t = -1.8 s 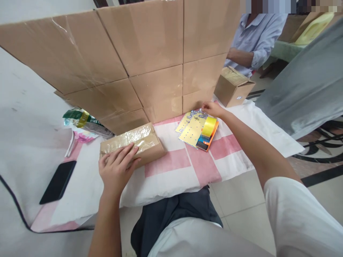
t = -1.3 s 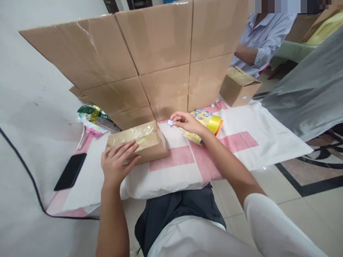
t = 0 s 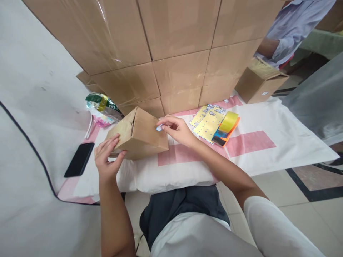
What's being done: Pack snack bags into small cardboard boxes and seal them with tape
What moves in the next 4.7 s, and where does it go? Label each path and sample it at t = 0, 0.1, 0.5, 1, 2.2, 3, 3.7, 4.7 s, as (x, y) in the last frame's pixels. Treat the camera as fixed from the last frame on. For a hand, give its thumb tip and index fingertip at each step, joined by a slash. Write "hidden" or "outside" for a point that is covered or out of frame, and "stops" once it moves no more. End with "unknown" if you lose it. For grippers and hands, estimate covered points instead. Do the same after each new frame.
small taped cardboard box: (137, 134) (137, 134) (139, 134) (143, 136) (144, 135) (139, 137) (136, 140) (319, 106)
small white and blue sticker: (159, 128) (161, 127) (162, 128) (166, 130) hidden hidden hidden hidden
left hand: (125, 149)/(119, 139) (125, 149)/(119, 138) (128, 149)/(123, 139) (136, 149)/(135, 140) (147, 143)/(148, 135) (142, 145)/(143, 135) (139, 150)/(140, 142) (150, 149)/(151, 144)
right hand: (160, 127)/(158, 126) (161, 127)/(164, 127) (162, 129)/(165, 130) (164, 130)/(168, 133) (174, 138)/(167, 130) (171, 140)/(163, 129) (164, 152)/(164, 125) (292, 127)/outside

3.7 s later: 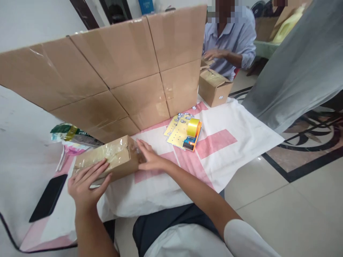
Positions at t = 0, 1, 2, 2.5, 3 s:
small taped cardboard box: (108, 161) (243, 105) (213, 102) stops
pink and white soft packet: (74, 150) (74, 150) (76, 143) (72, 146) (68, 149)
left hand: (109, 172)/(108, 164) (123, 167)/(123, 162) (65, 139)/(60, 140) unknown
right hand: (136, 168)/(134, 141) (238, 123)/(282, 102) unknown

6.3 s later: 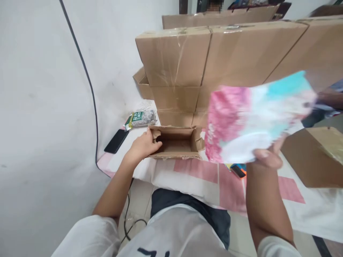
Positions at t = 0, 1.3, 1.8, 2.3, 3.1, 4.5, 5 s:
pink and white soft packet: hidden (174, 146) (181, 141) (181, 141) (181, 141) hidden hidden
orange and blue tape dispenser with yellow roll: (239, 170) (239, 170) (239, 170) (239, 170) (239, 170) (245, 161) (234, 161)
left hand: (160, 143)/(153, 133) (153, 142)/(151, 142) (158, 155)/(162, 142) (158, 158)/(161, 137) (161, 139)/(153, 129) (188, 151)/(187, 135) (220, 175)/(219, 166)

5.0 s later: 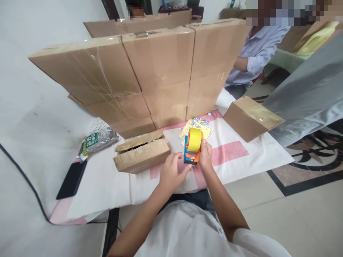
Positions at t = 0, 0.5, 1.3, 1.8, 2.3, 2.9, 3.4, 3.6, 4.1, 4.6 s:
left hand: (186, 163)/(183, 156) (187, 155)/(188, 157) (190, 153)/(190, 157) (191, 158)/(190, 165) (196, 165)/(194, 167) (194, 179)/(193, 185) (195, 154)/(192, 131) (195, 155)/(193, 133) (191, 154)/(188, 150) (190, 151)/(193, 155)
right hand: (203, 139)/(192, 143) (199, 141)/(192, 148) (198, 137)/(194, 146) (199, 132)/(195, 139) (197, 136)/(189, 138) (207, 136)/(200, 140) (201, 138)/(192, 143) (201, 138)/(190, 144) (202, 137)/(193, 142) (203, 136)/(194, 139)

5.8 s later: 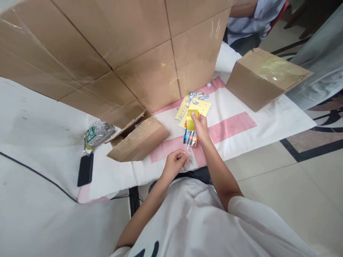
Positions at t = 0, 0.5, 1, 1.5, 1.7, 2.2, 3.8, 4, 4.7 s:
orange and blue tape dispenser with yellow roll: (191, 128) (188, 136) (188, 147) (189, 148) (188, 147) (187, 144) (181, 134) (183, 133) (191, 126)
left hand: (190, 154)/(188, 157) (186, 156)/(186, 159) (183, 164)/(184, 170) (183, 165)/(185, 170) (184, 165)/(185, 170) (186, 171)/(186, 168) (178, 149)/(179, 155) (179, 147)/(180, 152) (176, 150)/(177, 153)
right hand: (191, 110)/(188, 117) (186, 116)/(185, 123) (186, 127)/(186, 134) (187, 129)/(186, 136) (187, 128)/(187, 136) (185, 124)/(185, 131) (185, 124)/(184, 135) (187, 121)/(183, 130) (196, 114)/(188, 119)

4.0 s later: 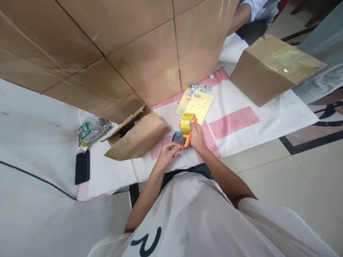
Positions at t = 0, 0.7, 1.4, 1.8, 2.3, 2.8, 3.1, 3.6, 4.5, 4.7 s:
orange and blue tape dispenser with yellow roll: (185, 130) (193, 122) (218, 107) stops
strip of clear tape: hidden (176, 150) (165, 156) (163, 159) (160, 156) (161, 146) (150, 133) (119, 128) (124, 135) (123, 135)
left hand: (181, 145)/(181, 149) (178, 148)/(179, 150) (165, 150)/(168, 152) (162, 154)/(165, 156) (157, 156)/(161, 156) (128, 153)/(128, 148) (139, 144)/(125, 128) (139, 145)/(134, 131) (136, 146)/(131, 145) (136, 146)/(131, 145)
right hand: (190, 117)/(185, 127) (200, 110)/(191, 115) (214, 108)/(216, 99) (220, 112)/(229, 101) (160, 160)/(161, 160) (163, 143)/(171, 150) (152, 133)/(160, 139) (115, 125)/(129, 125) (123, 128)/(128, 133) (124, 128)/(128, 133)

